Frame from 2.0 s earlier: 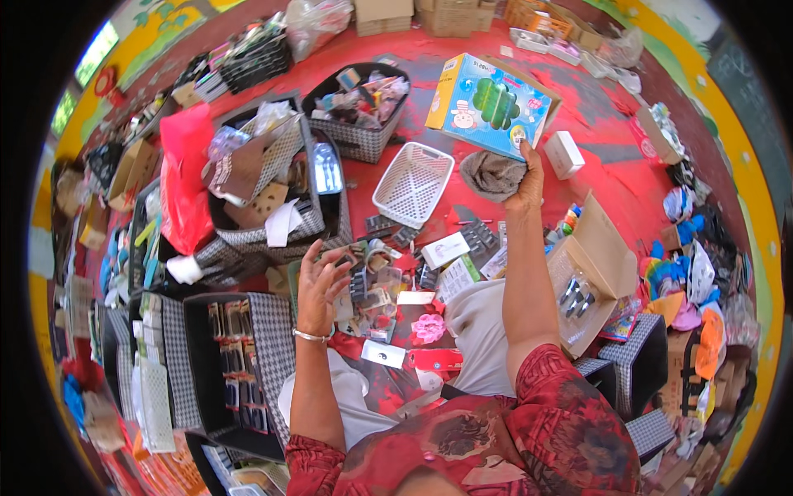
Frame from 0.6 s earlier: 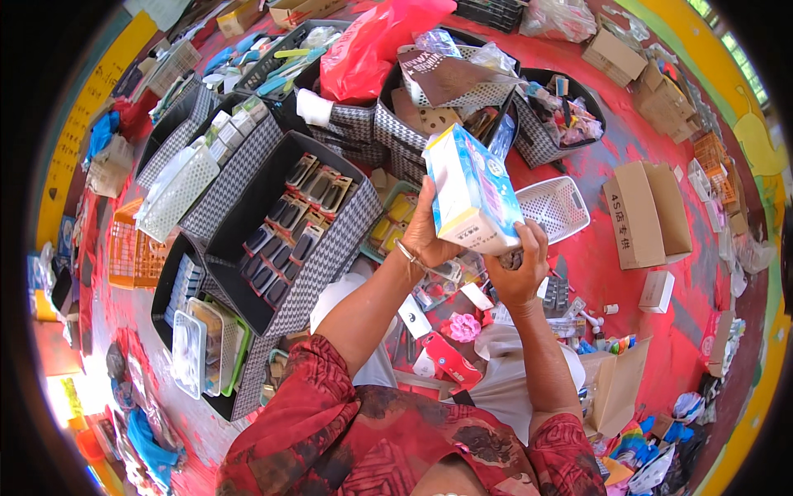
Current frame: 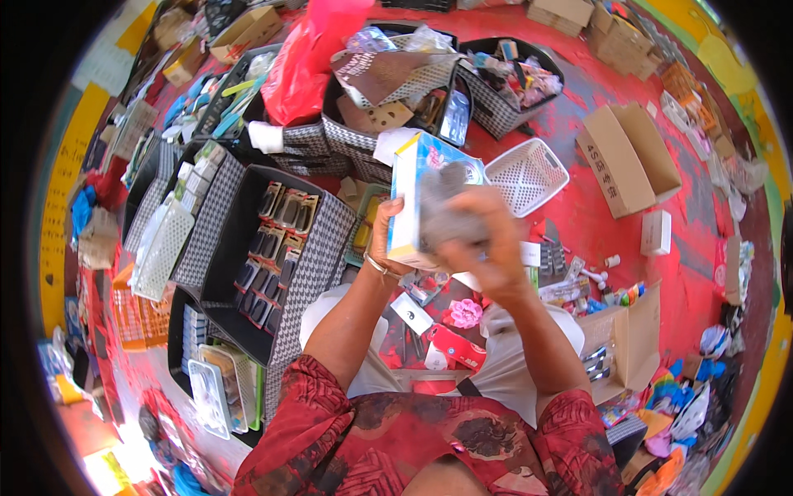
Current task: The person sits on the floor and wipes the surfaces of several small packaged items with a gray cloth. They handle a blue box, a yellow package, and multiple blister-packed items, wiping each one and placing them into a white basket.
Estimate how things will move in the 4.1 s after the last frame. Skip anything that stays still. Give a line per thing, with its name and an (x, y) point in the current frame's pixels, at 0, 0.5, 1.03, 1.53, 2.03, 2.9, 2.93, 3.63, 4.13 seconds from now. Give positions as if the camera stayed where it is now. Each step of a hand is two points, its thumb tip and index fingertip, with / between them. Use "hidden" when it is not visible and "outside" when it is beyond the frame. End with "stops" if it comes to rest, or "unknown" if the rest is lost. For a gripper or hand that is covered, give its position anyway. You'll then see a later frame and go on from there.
blue printed toy box: (428, 192) (445, 198) (425, 189) (413, 187) (428, 193) (462, 219) (456, 220) (427, 214) (408, 218)
gray cloth: (449, 213) (438, 228) (447, 216) (460, 209) (478, 269) (521, 192) (495, 190) (486, 223) (474, 199)
left hand: (395, 199)/(433, 183) (394, 199)/(435, 189) (398, 194)/(438, 189) (371, 189)/(410, 172) (380, 199)/(412, 181) (455, 239)/(441, 188) (456, 240)/(442, 189) (394, 196)/(420, 192) (386, 194)/(415, 186)
right hand: (453, 243)/(462, 208) (429, 238)/(432, 217) (439, 244)/(436, 231) (444, 238)/(445, 227) (488, 206)/(468, 209) (512, 185)/(524, 174) (497, 190)/(507, 178) (473, 223)/(477, 211) (468, 193)/(475, 192)

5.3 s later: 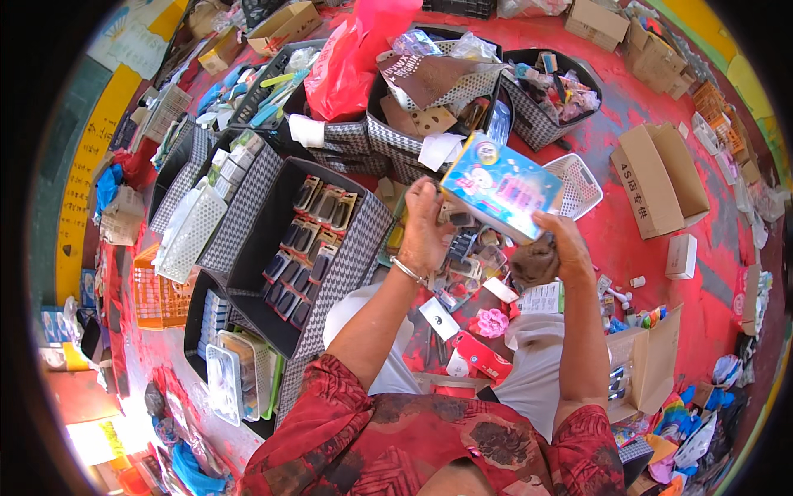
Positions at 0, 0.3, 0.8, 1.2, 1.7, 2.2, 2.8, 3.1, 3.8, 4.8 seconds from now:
blue printed toy box: (502, 186) (480, 199) (470, 192) (456, 196) (631, 214) (615, 399) (557, 467) (547, 415) (539, 417) (539, 417)
gray cloth: (535, 260) (525, 267) (490, 244) (470, 245) (574, 273) (578, 435) (512, 487) (507, 435) hidden outside
green cloth: (561, 467) (561, 467) (561, 467) (561, 467) (561, 467) (561, 467) (561, 467) (561, 467) (552, 464) (620, 480)
left hand: (431, 187)/(431, 180) (434, 198)/(437, 185) (419, 178)/(424, 163) (405, 187)/(407, 167) (373, 171)/(395, 170) (374, 198)/(386, 197) (389, 207)/(395, 204) (381, 210)/(387, 208) (392, 213)/(399, 211) (418, 231)/(428, 222)
right hand: (535, 213)/(526, 217) (515, 225)/(506, 235) (487, 210)/(486, 207) (468, 210)/(463, 195) (606, 251)/(590, 232) (609, 429)/(603, 416) (543, 484)/(537, 476) (538, 427)/(528, 422) (527, 468)/(537, 466) (632, 491)/(633, 490)

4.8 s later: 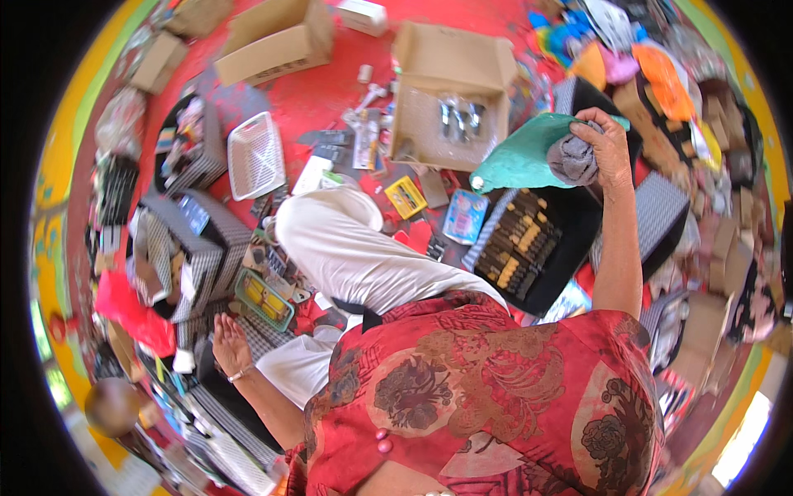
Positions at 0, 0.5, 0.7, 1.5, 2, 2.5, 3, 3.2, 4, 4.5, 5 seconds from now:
gray cloth: (572, 159) (196, 294) (233, 268) (244, 228) (278, 258) (358, 292) (455, 328) (426, 299) hidden hidden hidden
green cloth: (527, 155) (173, 326) (224, 289) (241, 285) (263, 280) (349, 320) (476, 366) (434, 348) (411, 338) (421, 379) (417, 365)
left hand: (217, 326)/(217, 314) (252, 318)/(188, 314) (249, 305)/(242, 297) (254, 301)/(250, 295) (265, 294)/(261, 278) (349, 366)/(358, 355) (469, 383)/(479, 382) (407, 362)/(414, 360) (395, 352)/(396, 356) (465, 418)/(469, 417) (441, 388)/(448, 400)
right hand: (574, 130)/(576, 126) (172, 289)/(166, 273) (210, 263)/(208, 255) (237, 215)/(233, 210) (276, 261)/(267, 256) (302, 318)/(306, 314) (438, 331)/(450, 330) (403, 314)/(415, 308) (398, 247)/(407, 240) (322, 228)/(328, 224) (324, 230)/(329, 226)

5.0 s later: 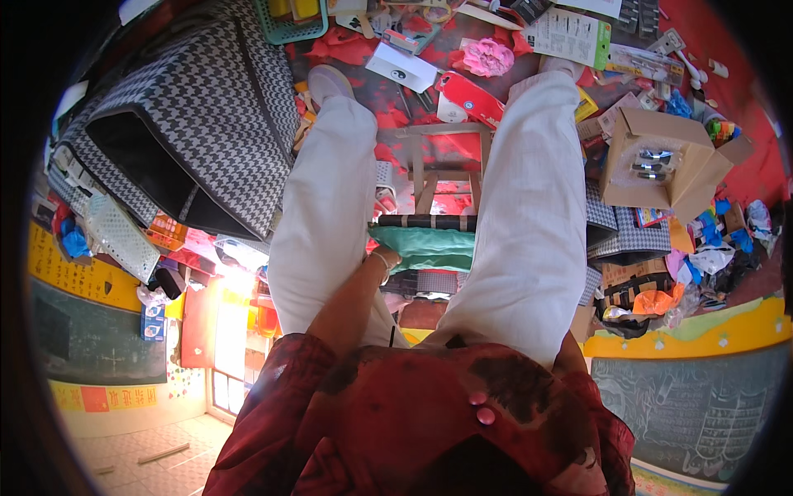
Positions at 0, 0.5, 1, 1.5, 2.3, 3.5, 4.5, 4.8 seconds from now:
green cloth: (424, 247) (429, 246) (441, 248) (441, 245) (421, 245) hidden hidden hidden
left hand: (400, 239)/(392, 245) (396, 247)/(380, 235) (421, 245)/(425, 207) (428, 231)/(431, 211) (406, 227)/(417, 202) (404, 190)/(417, 176) (317, 281)/(318, 236) (246, 352)/(237, 319)
right hand: (512, 38)/(519, 39) (514, 27)/(520, 27) (518, 21)/(524, 22) (521, 21)/(526, 20) (544, 28)/(549, 27) (574, 158)/(577, 154) (563, 157)/(559, 156) (547, 160)/(549, 157)

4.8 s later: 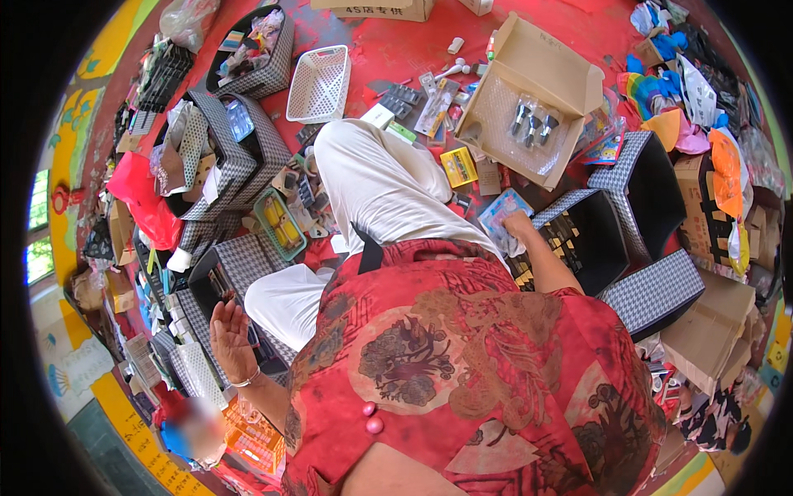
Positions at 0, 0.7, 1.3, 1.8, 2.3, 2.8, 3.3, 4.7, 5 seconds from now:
gray cloth: hidden hidden hidden (492, 217) (480, 206) (467, 193) (451, 180) (266, 141) (262, 150)
yellow abacus case: (458, 166) (458, 166) (458, 166) (458, 166) (458, 166) (461, 173) (452, 144) (218, 188) (219, 187)
left hand: (214, 322)/(219, 303) (202, 319)/(204, 303) (208, 306)/(208, 292) (215, 260)/(216, 251) (272, 210)/(275, 207) (285, 198)/(290, 198) (276, 190)/(284, 186) (187, 209)/(208, 163) (188, 210)/(208, 161)
right hand: (499, 226)/(502, 224) (495, 251)/(495, 252) (489, 248)/(491, 248) (483, 196)/(490, 208) (452, 186)/(483, 176) (454, 192)/(478, 183) (466, 159)/(457, 154) (247, 149)/(252, 145) (241, 138)/(246, 134)

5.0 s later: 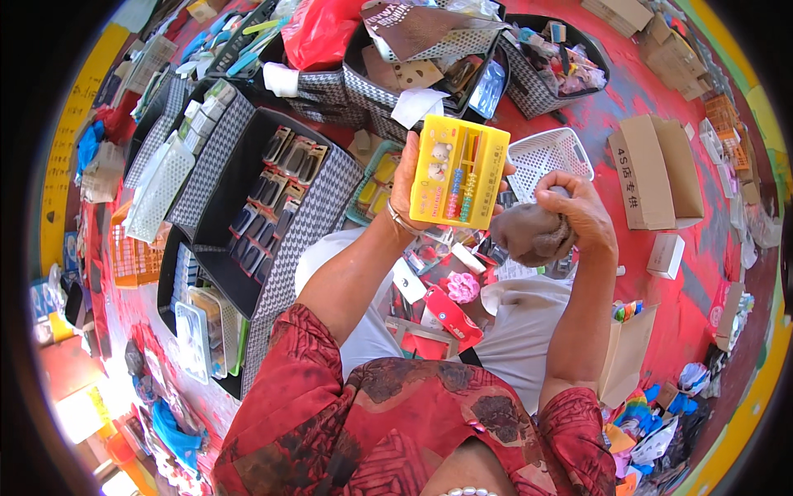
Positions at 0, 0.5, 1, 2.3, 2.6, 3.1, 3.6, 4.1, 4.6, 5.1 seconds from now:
gray cloth: (533, 233) (478, 157) (435, 176) (544, 176) (495, 215) (502, 219) (497, 153) (437, 182) (472, 145) (514, 156)
yellow abacus case: (460, 171) (457, 189) (481, 165) (473, 181) (443, 161) (475, 150) (416, 153) (389, 131) (435, 143) (451, 159)
left hand: (406, 126)/(494, 138) (447, 144)/(495, 157) (447, 145)/(496, 168) (459, 189)/(473, 164) (429, 157)/(441, 143) (413, 136)/(460, 136) (405, 141)/(411, 136) (385, 125)/(397, 118) (418, 142)/(438, 143) (432, 147)/(444, 145)
right hand: (542, 195)/(544, 193) (482, 171)/(486, 151) (440, 221)/(441, 215) (562, 153)/(554, 152) (502, 183)/(496, 175) (503, 171)/(494, 172) (521, 124)/(516, 138) (461, 144)/(460, 145) (436, 175)/(442, 166) (530, 135)/(530, 136)

